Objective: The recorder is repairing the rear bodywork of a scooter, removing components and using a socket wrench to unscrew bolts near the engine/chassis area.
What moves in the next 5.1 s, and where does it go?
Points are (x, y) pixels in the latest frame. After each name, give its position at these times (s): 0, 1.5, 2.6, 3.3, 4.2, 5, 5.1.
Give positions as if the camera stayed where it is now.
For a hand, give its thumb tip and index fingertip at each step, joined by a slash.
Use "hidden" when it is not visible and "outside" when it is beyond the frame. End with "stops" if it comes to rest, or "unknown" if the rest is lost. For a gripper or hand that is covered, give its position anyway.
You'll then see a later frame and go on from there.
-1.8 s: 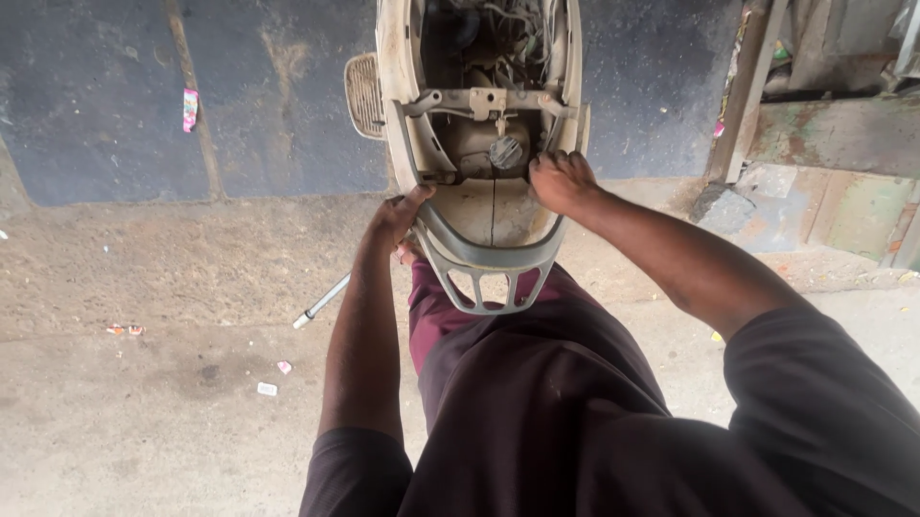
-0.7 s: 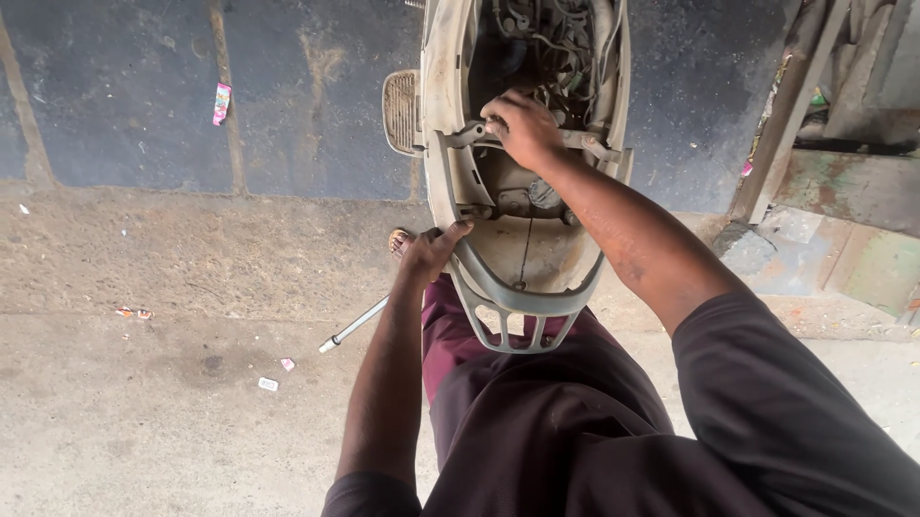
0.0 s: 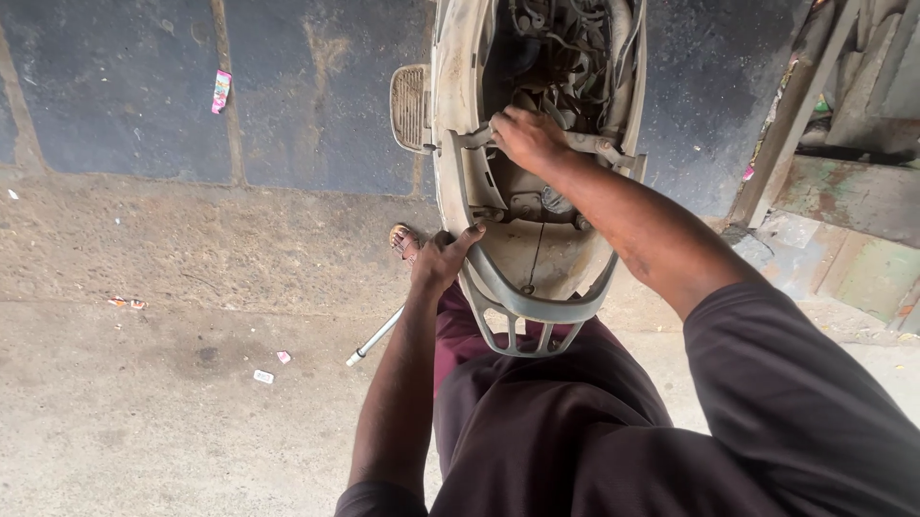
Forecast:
chrome ratchet socket wrench with yellow stripe: (379, 333) (380, 333) (378, 331) (371, 356) (669, 108) (597, 161) (577, 181)
left hand: (479, 230)/(456, 243) (483, 228)/(457, 241) (481, 228)/(454, 239) (444, 233)/(437, 245) (578, 122)/(565, 81) (567, 134)/(562, 112) (560, 133)/(553, 118)
right hand: (493, 136)/(500, 129) (490, 129)/(505, 115) (488, 130)/(507, 120) (490, 123)/(512, 128) (606, 132)/(586, 93) (601, 154)/(579, 112) (581, 186)/(578, 151)

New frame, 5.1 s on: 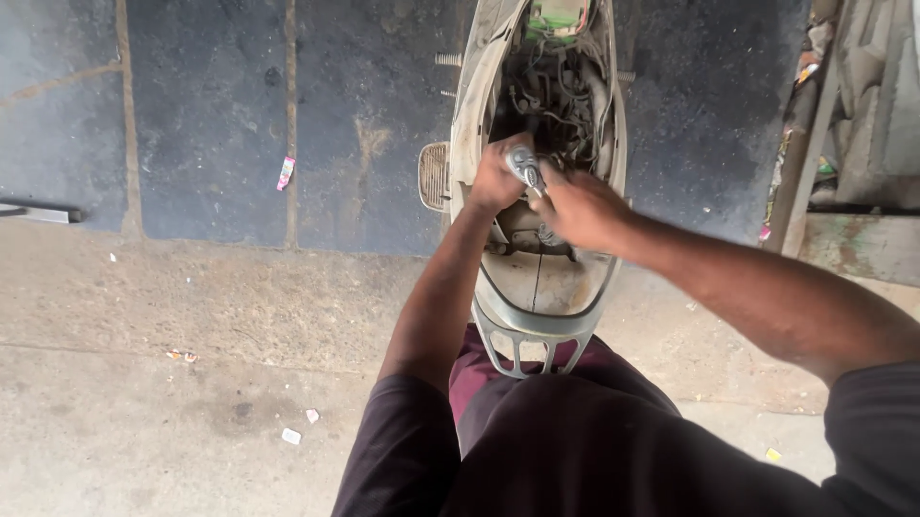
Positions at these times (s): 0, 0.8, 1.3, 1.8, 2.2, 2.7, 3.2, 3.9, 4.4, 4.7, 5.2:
chrome ratchet socket wrench with yellow stripe: (549, 204) (554, 195) (568, 107) (573, 110) (574, 113) (573, 210) (590, 170) (578, 133) (587, 111) (572, 102) (575, 189)
left hand: (536, 170)/(530, 160) (527, 162)/(526, 156) (541, 158)/(531, 145) (538, 152)/(529, 142) (542, 150)/(528, 139) (546, 158)/(534, 154) (541, 167)/(533, 159) (535, 168)/(534, 158) (533, 179)/(533, 165) (530, 166)/(518, 148) (518, 169)/(512, 166)
right hand: (545, 200)/(543, 176) (536, 183)/(551, 173) (566, 145)/(533, 118) (548, 148)/(528, 125) (545, 127)/(521, 110) (566, 178)/(555, 155) (549, 184)/(552, 164) (541, 160)/(537, 144) (556, 142)/(552, 129) (572, 121)/(558, 101) (593, 195)/(608, 194)

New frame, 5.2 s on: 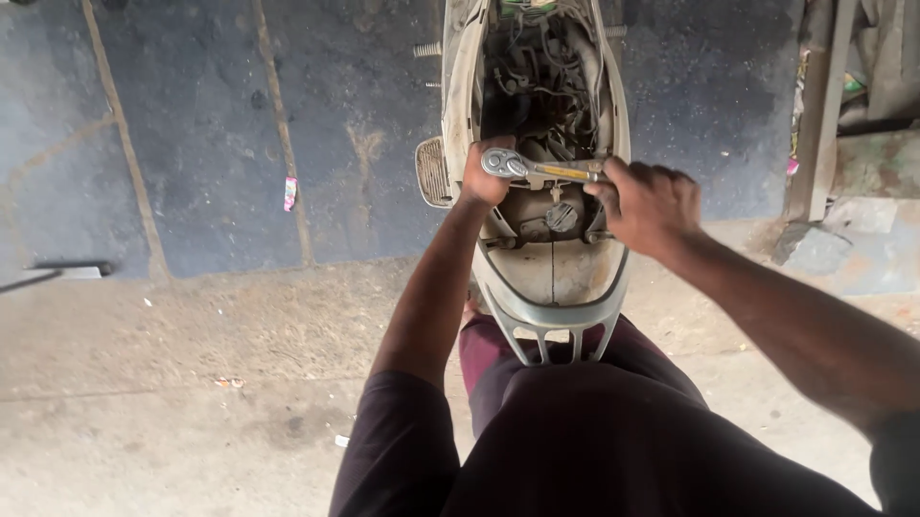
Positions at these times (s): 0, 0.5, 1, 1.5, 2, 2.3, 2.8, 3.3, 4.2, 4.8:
chrome ratchet socket wrench with yellow stripe: (581, 175) (592, 171) (572, 209) (760, 217) (729, 199) (614, 159) (574, 200) (561, 68) (739, 200) (732, 297)
left hand: (518, 163)/(511, 161) (536, 152)/(520, 156) (543, 152)/(520, 159) (660, 225)/(654, 213) (637, 203)/(631, 188) (553, 151)/(538, 155) (515, 164)/(511, 165) (511, 56)/(507, 49) (661, 194)/(666, 189) (677, 249)/(669, 247)
right hand: (600, 180)/(617, 175) (584, 181)/(619, 194) (574, 217)/(595, 214) (770, 241)/(785, 219) (736, 223)/(746, 202) (626, 176)/(643, 163) (587, 201)/(601, 192) (595, 86)/(590, 71) (765, 218)/(760, 197) (735, 307)/(734, 285)

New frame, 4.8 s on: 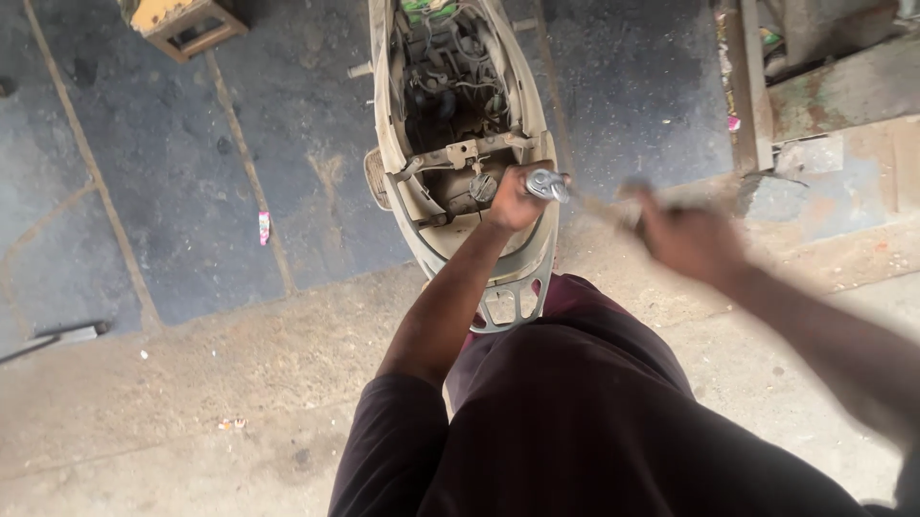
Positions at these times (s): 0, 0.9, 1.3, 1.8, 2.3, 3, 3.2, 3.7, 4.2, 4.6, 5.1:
chrome ratchet socket wrench with yellow stripe: (621, 218) (632, 221) (478, 268) (598, 229) (512, 124) (615, 150) (619, 167) (617, 188) (624, 102) (625, 64) (565, 27)
left hand: (568, 186)/(563, 187) (556, 176)/(565, 168) (551, 177)/(541, 187) (555, 200)/(557, 175) (559, 195)/(544, 199) (558, 198)/(558, 191) (557, 200)/(555, 195) (547, 195)/(549, 197) (557, 129)/(553, 117) (563, 84)/(559, 78) (505, 41)/(498, 34)
right hand: (618, 224)/(619, 207) (645, 229)/(663, 230) (435, 306)/(459, 277) (571, 241)/(561, 200) (521, 121)/(506, 102) (605, 174)/(616, 144) (599, 188)/(622, 160) (588, 202)/(621, 188) (595, 128)/(633, 108) (600, 86)/(636, 69) (551, 34)/(571, 23)

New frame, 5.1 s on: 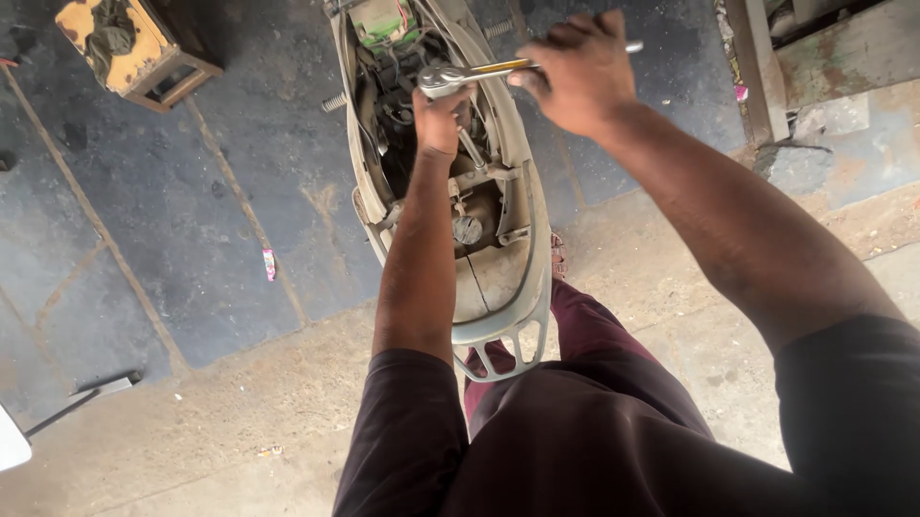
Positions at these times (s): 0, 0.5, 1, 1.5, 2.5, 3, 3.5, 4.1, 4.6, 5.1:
chrome ratchet socket wrench with yellow stripe: (529, 65) (504, 65) (527, 232) (529, 80) (463, 235) (444, 212) (523, 57) (575, 177) (517, 247) (527, 55)
left hand: (468, 83)/(460, 76) (453, 95)/(445, 82) (534, 143)/(536, 138) (522, 147)/(522, 124) (512, 151)/(515, 144) (488, 152)/(494, 143) (512, 148)/(508, 143) (508, 156)/(494, 148) (521, 127)/(499, 152) (526, 138)/(520, 128)
right hand: (512, 81)/(533, 65) (517, 74)/(503, 54) (505, 247)/(515, 202) (459, 78)/(498, 68) (448, 310)/(481, 304) (435, 260)/(402, 247) unknown

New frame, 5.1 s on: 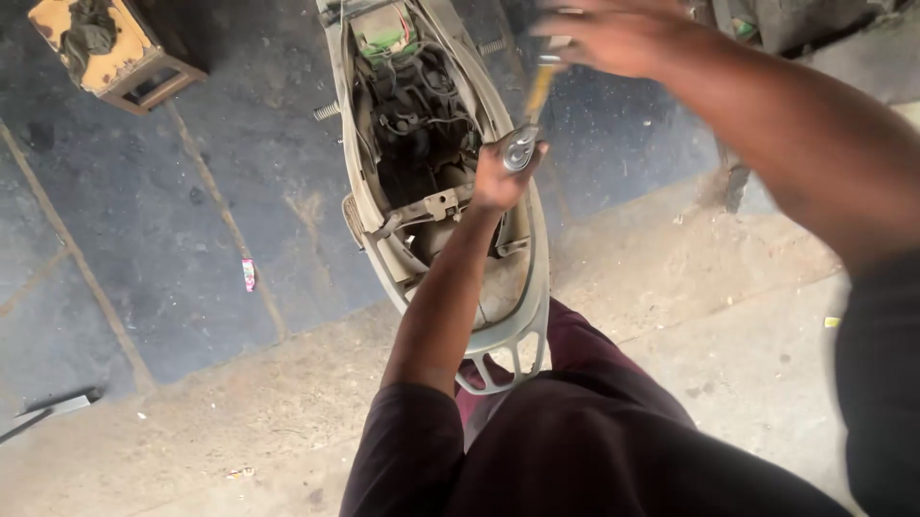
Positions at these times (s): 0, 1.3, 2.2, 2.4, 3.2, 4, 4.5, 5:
chrome ratchet socket wrench with yellow stripe: (546, 69) (602, 126) (593, 156) (595, 194) (583, 148) (595, 127) (606, 179) (528, 190)
left hand: (544, 149)/(537, 139) (529, 153)/(527, 154) (506, 168)/(503, 158) (509, 202)/(517, 195) (514, 152)/(509, 152) (503, 181)/(496, 172) (507, 257)/(501, 245) (502, 260)/(497, 234)
right hand: (561, 65)/(548, 36) (603, 120)/(635, 114) (599, 177)/(632, 162) (598, 210)/(637, 202) (591, 168)/(623, 154) (500, 141)/(502, 112) (500, 202)/(517, 194) (457, 270)/(454, 248)

